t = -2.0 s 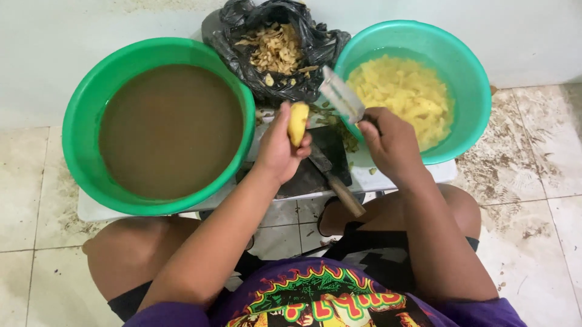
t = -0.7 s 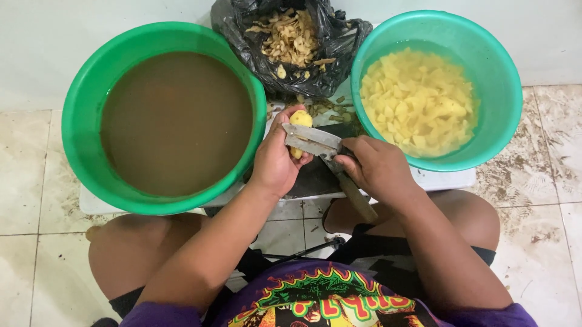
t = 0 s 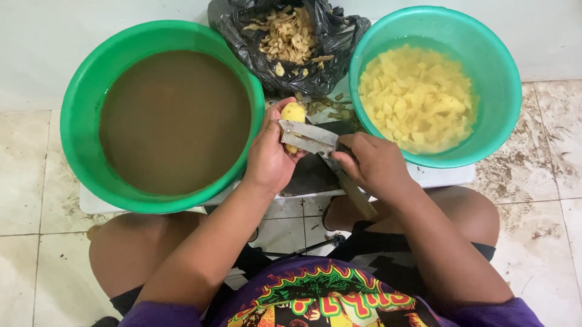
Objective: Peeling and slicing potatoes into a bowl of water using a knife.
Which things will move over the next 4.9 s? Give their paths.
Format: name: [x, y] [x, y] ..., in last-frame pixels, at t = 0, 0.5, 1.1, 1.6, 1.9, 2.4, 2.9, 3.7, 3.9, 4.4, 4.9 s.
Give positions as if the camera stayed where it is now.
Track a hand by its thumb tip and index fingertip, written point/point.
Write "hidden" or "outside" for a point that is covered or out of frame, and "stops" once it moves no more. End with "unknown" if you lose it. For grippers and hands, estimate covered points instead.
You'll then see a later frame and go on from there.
peeled potato piece: [293, 121] [301, 136] [310, 141] [292, 120] [297, 119] [309, 126] [305, 123] [306, 145] [304, 139] [294, 138] [298, 136]
metal peeler with black handle: [325, 142] [328, 138] [355, 104] [324, 149] [324, 148] [318, 148] [319, 142] [364, 89] [368, 85] [345, 107] [347, 100]
left hand: [271, 112]/[291, 101] [280, 118]/[299, 105] [296, 126]/[312, 114] [272, 111]/[289, 95] [277, 115]/[295, 97] [292, 122]/[308, 107] [287, 118]/[306, 103] [302, 140]/[313, 125] [316, 151]/[314, 127] [314, 132]/[308, 117] [288, 112]/[303, 107]
right hand: [336, 155]/[342, 142] [336, 152]/[343, 137] [365, 125]/[384, 108] [337, 161]/[342, 146] [335, 161]/[343, 145] [328, 162]/[337, 147] [329, 158]/[338, 141] [372, 117]/[391, 93] [376, 114]/[380, 93] [348, 134]/[365, 110] [358, 129]/[343, 118]

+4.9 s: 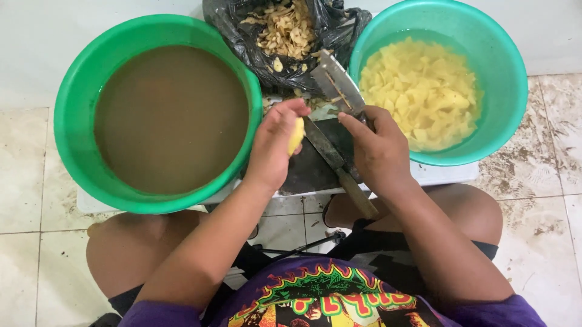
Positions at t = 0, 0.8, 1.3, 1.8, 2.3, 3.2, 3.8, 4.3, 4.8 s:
peeled potato piece: [296, 134] [294, 137] [299, 135] [297, 141] [301, 143] [296, 139] [299, 134] [307, 123] [304, 137]
metal peeler with black handle: [347, 96] [352, 94] [338, 127] [323, 141] [333, 141] [328, 137] [337, 133] [324, 143] [341, 116]
left hand: [286, 109]/[302, 104] [309, 139]/[307, 125] [306, 151]/[299, 120] [303, 151]/[297, 120] [307, 157]/[300, 127] [317, 145]/[307, 118] [318, 145]/[303, 123] [315, 146]/[305, 125] [319, 148]/[303, 128]
right hand: [358, 127]/[343, 115] [361, 125]/[365, 111] [351, 143]/[358, 124] [336, 157]/[346, 139] [347, 151]/[354, 136] [339, 153]/[351, 137] [344, 151]/[353, 135] [333, 159]/[343, 143] [350, 136]/[358, 129]

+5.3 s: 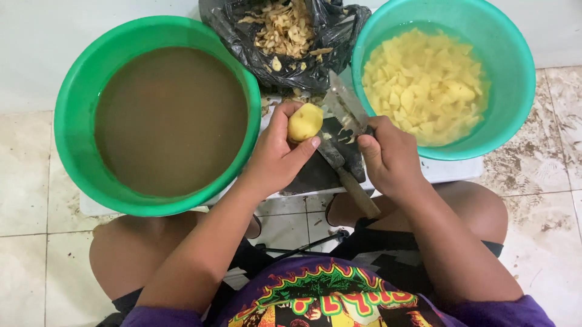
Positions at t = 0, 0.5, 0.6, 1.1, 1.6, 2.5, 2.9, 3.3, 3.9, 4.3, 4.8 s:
peeled potato piece: [305, 123] [302, 127] [301, 127] [288, 127] [319, 131] [311, 103] [318, 122] [315, 125] [316, 123] [300, 120] [298, 125]
metal peeler with black handle: [355, 115] [364, 99] [364, 99] [349, 118] [363, 109] [330, 130] [337, 122] [339, 122] [355, 105] [342, 120] [338, 124]
left hand: [314, 138]/[302, 109] [312, 141]/[309, 102] [311, 141]/[309, 103] [293, 135]/[293, 106] [324, 151]/[306, 123] [292, 120]/[299, 95] [306, 130]/[312, 108] [305, 129]/[310, 108] [303, 131]/[312, 105] [307, 131]/[301, 101] [309, 138]/[299, 110]
right hand: [364, 136]/[365, 132] [372, 119]/[379, 123] [373, 119]/[381, 121] [360, 139]/[365, 130] [373, 133]/[353, 135] [338, 149]/[349, 132] [345, 146]/[357, 129] [347, 145]/[361, 131] [361, 128]/[373, 122] [352, 141]/[359, 133] [347, 145]/[353, 137]

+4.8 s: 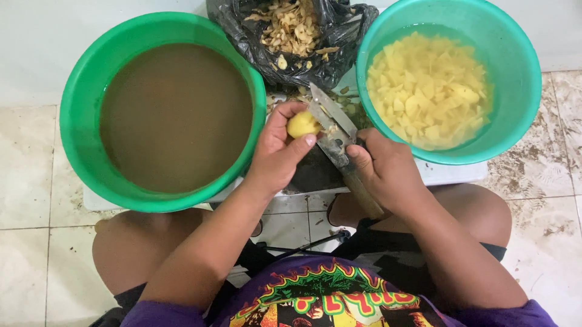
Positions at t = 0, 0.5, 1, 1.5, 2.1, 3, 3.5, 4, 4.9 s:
peeled potato piece: [303, 124] [308, 126] [298, 123] [309, 133] [308, 121] [322, 139] [305, 120] [310, 116] [326, 140]
metal peeler with black handle: [343, 124] [356, 114] [331, 134] [335, 122] [355, 106] [356, 99] [332, 125] [333, 124] [365, 102]
left hand: [314, 138]/[305, 110] [314, 141]/[305, 115] [304, 132]/[290, 121] [322, 137]/[301, 135] [318, 131]/[296, 115] [325, 149]/[331, 118] [320, 133]/[312, 104] [318, 133]/[315, 107] [328, 152]/[331, 93]
right hand: [352, 146]/[358, 137] [363, 139]/[363, 141] [336, 157]/[349, 149] [342, 144]/[354, 137] [363, 132]/[371, 129] [363, 133]/[374, 113] [347, 146]/[355, 129] [349, 148]/[358, 132] [368, 127]/[382, 111]

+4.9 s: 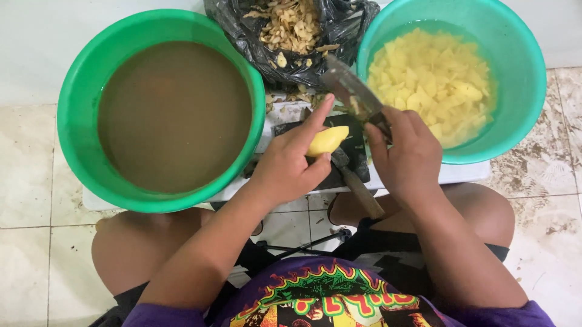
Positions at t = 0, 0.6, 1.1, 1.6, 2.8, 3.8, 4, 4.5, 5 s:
peeled potato piece: [326, 140] [320, 131] [307, 120] [284, 123] [260, 112] [335, 173] [335, 170] [306, 120] [263, 98]
metal peeler with black handle: [364, 104] [369, 96] [378, 90] [367, 99] [308, 161] stops
knife with wooden handle: [344, 165] [344, 165] [344, 165] [344, 165] [343, 163] [358, 144] [358, 142] [391, 68] [342, 100]
left hand: [327, 152]/[331, 93] [308, 137]/[320, 105] [302, 127]/[311, 96] [272, 106]/[297, 111] [251, 101]/[255, 99] [337, 183]/[345, 140] [343, 180]/[345, 151] [316, 146]/[309, 105] [253, 97]/[253, 84]
right hand: [369, 126]/[383, 110] [375, 123]/[389, 109] [386, 119]/[399, 103] [371, 125]/[385, 108] [354, 193]/[363, 178] [377, 181]/[382, 162] [374, 178]/[381, 158] [415, 120]/[406, 94] [363, 132]/[360, 123]

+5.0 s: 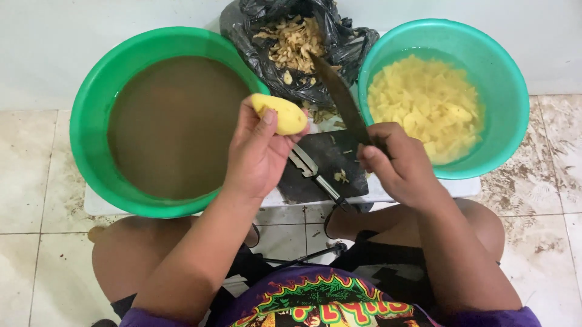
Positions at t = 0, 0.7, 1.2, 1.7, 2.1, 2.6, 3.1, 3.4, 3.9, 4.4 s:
knife with wooden handle: [353, 118] [360, 139] [355, 145] [376, 114] [392, 99] [423, 129] [351, 142] [352, 146] [350, 148] [339, 154]
left hand: [271, 112]/[270, 100] [282, 120]/[268, 102] [290, 128]/[272, 107] [290, 119]/[279, 98] [295, 126]/[281, 102] [295, 122]/[282, 102] [294, 126]/[270, 119] [291, 127]/[269, 121] [284, 125]/[277, 119] [285, 126]/[275, 122]
right hand: [368, 148]/[365, 140] [385, 166]/[373, 132] [381, 172]/[358, 141] [392, 146]/[383, 110] [389, 139]/[400, 116] [441, 167]/[442, 148] [369, 167]/[366, 142] [373, 171]/[364, 132] [371, 174]/[361, 134] [358, 177]/[346, 139]

